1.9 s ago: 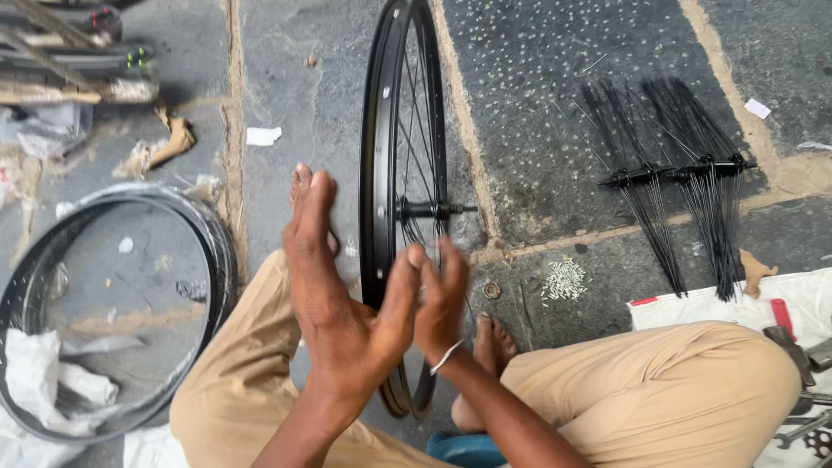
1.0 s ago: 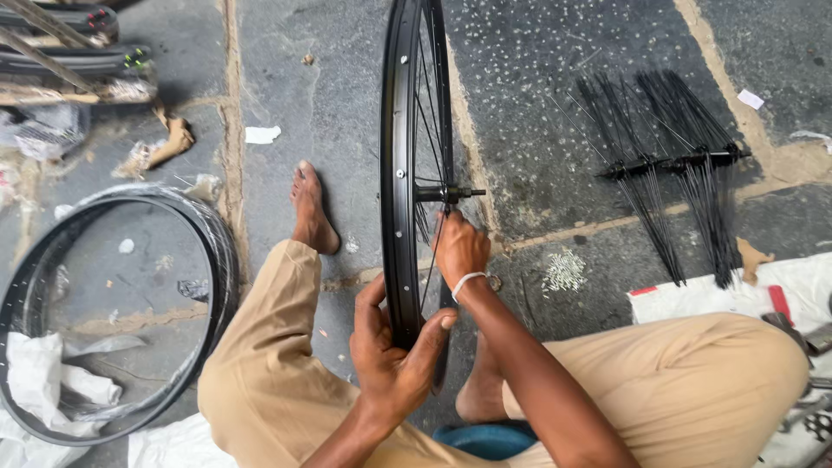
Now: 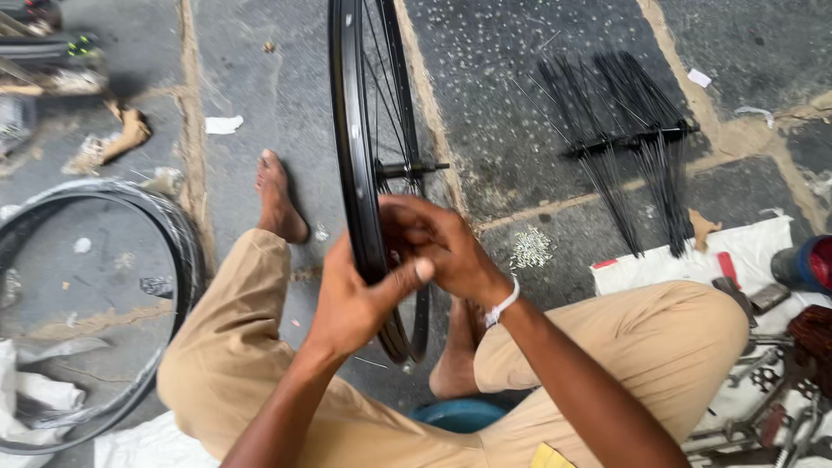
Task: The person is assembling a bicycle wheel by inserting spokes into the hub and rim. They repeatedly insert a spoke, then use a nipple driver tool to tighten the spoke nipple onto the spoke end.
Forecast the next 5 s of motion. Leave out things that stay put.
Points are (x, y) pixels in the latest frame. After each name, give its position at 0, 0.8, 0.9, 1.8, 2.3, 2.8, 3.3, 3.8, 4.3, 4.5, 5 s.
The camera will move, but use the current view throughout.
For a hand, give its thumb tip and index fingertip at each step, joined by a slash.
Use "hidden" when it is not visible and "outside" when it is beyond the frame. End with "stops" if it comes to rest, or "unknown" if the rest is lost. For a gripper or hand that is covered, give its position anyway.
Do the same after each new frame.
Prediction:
black bicycle wheel with hub and spokes: (381, 173) (355, 165) (356, 165) (345, 190) (329, 186) (341, 183) (334, 201) (365, 202) (369, 193) (366, 196) (411, 232)
left hand: (419, 268)/(392, 220) (390, 248)/(352, 224) (396, 243)/(363, 230) (415, 249)/(377, 227) (415, 253)/(379, 225) (405, 247)/(380, 221) (268, 266)/(295, 278) (287, 263)/(297, 224) (285, 229)/(313, 232) (290, 274)/(315, 302) (305, 349)/(303, 330)
right hand: (400, 235)/(385, 212) (526, 281)/(529, 278) (527, 279)/(529, 276) (468, 189)/(457, 178) (378, 243)/(355, 192) (387, 238)/(364, 189) (326, 242)/(332, 268) (342, 256)/(344, 277) (342, 242)/(338, 267) (336, 249)/(335, 259) (442, 221)/(446, 209)

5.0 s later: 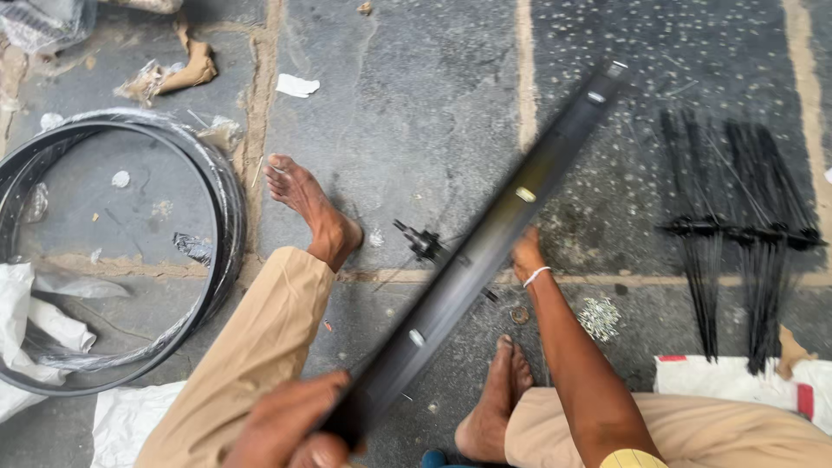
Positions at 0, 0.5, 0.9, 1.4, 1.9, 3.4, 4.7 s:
black bicycle wheel with hub and spokes: (468, 257) (503, 272) (494, 274) (492, 273) (480, 276) (456, 265) (444, 268)
left hand: (341, 437)/(339, 395) (338, 434)/(345, 432) (331, 440)/(327, 437) (329, 440)/(329, 438) (333, 432)/(331, 431) outside/(306, 420) outside/(301, 421)
right hand: (493, 231)/(500, 218) (491, 231)/(495, 226) (509, 208)/(518, 200) (512, 206)/(516, 201) (541, 168)/(547, 166) (470, 253)/(467, 247) (488, 237)/(492, 227)

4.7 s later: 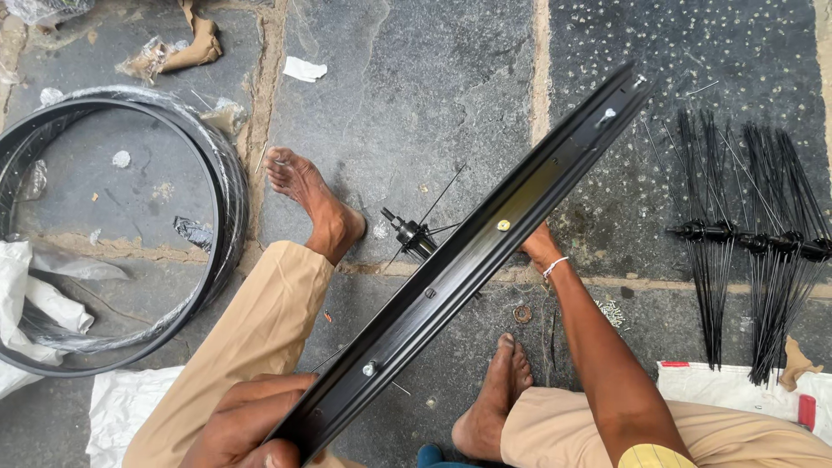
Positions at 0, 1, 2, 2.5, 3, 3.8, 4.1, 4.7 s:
black bicycle wheel with hub and spokes: (462, 257) (413, 207) (484, 246) (496, 267) (496, 252) (490, 253) (488, 254) (493, 246)
left hand: (275, 459)/(315, 404) (243, 371)/(282, 386) (394, 238)/(391, 293) (368, 390)/(355, 310) (348, 371)/(345, 358) (341, 381)/(339, 357) (346, 378)/(336, 364) (353, 370)/(336, 358)
right hand: (507, 226)/(512, 217) (451, 281)/(452, 279) (529, 237)/(515, 233) (410, 290)/(404, 302) (398, 290)/(397, 305) (392, 294)/(390, 309) stops

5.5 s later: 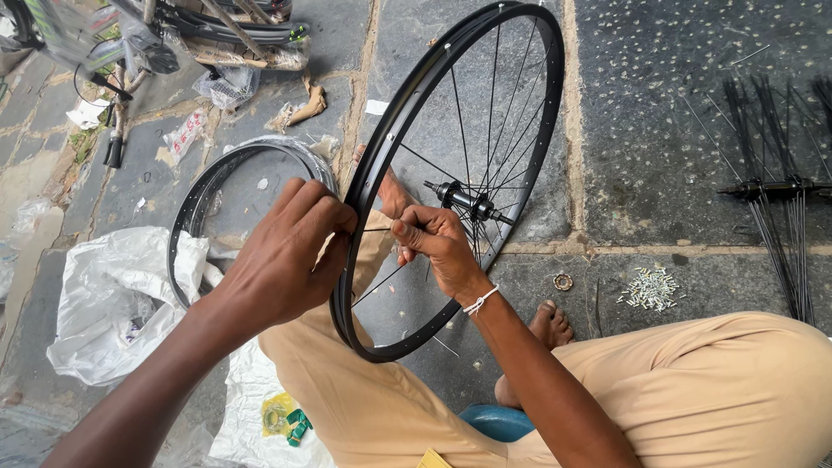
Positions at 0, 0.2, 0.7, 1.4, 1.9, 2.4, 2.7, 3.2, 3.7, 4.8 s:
black bicycle wheel with hub and spokes: (450, 186) (448, 186) (446, 189) (453, 176) (409, 181) (412, 188) (410, 189) (392, 202) (398, 199) (460, 181)
left hand: (345, 239)/(347, 226) (343, 243)/(337, 230) (344, 241)/(343, 227) (428, 274)/(409, 221) (437, 252)/(413, 223) (441, 270)/(435, 218) (445, 283)/(439, 213) (436, 286)/(440, 210) (442, 286)/(436, 208) (373, 262)/(375, 233)
right hand: (395, 225)/(401, 245) (395, 226)/(403, 246) (395, 226)/(401, 245) (630, 220)/(634, 222) (638, 305)/(638, 307) (620, 257)/(626, 254) (509, 172)/(501, 166) (407, 218)/(398, 213) (422, 225)/(414, 186) (420, 220)/(432, 247)

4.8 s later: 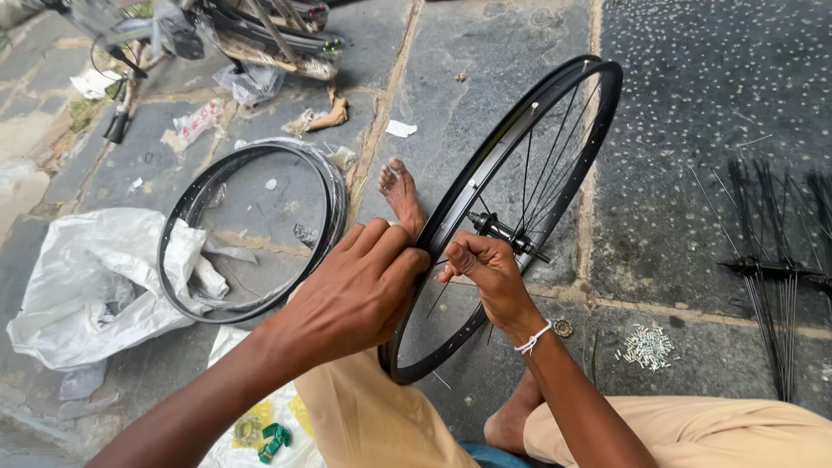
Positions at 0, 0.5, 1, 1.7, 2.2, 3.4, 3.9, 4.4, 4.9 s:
black bicycle wheel with hub and spokes: (501, 221) (498, 226) (490, 225) (487, 226) (475, 217) (496, 212) (495, 212) (484, 217) (485, 215)
round metal spoke wrench: (562, 328) (562, 328) (562, 328) (562, 328) (562, 328) (452, 256) (436, 262) (410, 272) (418, 264)
left hand: (409, 288)/(418, 260) (406, 287)/(412, 270) (402, 286)/(407, 268) (396, 293)/(401, 268) (407, 243)/(426, 254) (404, 262)/(413, 233) (399, 266)/(409, 235) (382, 258)/(378, 262) (389, 255)/(390, 247)
right hand: (449, 250)/(451, 276) (443, 253)/(452, 280) (442, 252)/(444, 278) (436, 251)/(439, 277) (571, 224)/(569, 227) (443, 276)/(462, 244) (432, 283)/(440, 251) (419, 280)/(409, 258) (408, 272)/(429, 256)

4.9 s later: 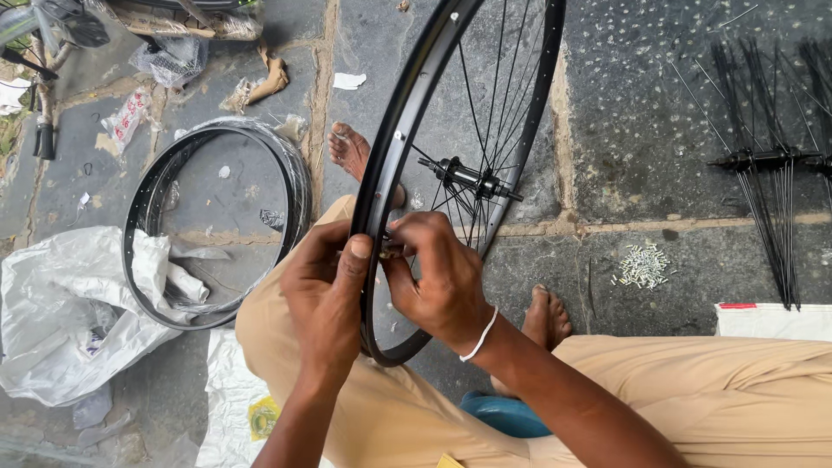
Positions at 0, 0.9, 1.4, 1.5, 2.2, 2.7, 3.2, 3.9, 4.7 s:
black bicycle wheel with hub and spokes: (460, 173) (435, 174) (424, 173) (427, 175) (456, 166) (462, 147) (463, 130) (453, 144) (430, 152)
round metal spoke wrench: (389, 247) (468, 190) (552, 253) (563, 261) stops
left hand: (352, 244)/(355, 231) (362, 221)/(376, 211) (375, 182)/(391, 209) (384, 179)/(396, 208) (408, 177)/(414, 211) (453, 238)/(417, 189) (459, 264)/(441, 212) (473, 264)/(445, 196) (469, 246)/(446, 201)
right hand: (380, 257)/(400, 237) (462, 214)/(479, 204) (529, 231)/(539, 225) (462, 228)/(468, 221) (407, 212)/(411, 201) (406, 74)/(417, 83) (475, 213)/(470, 223) (485, 191)/(469, 192) (628, 285)/(629, 285)

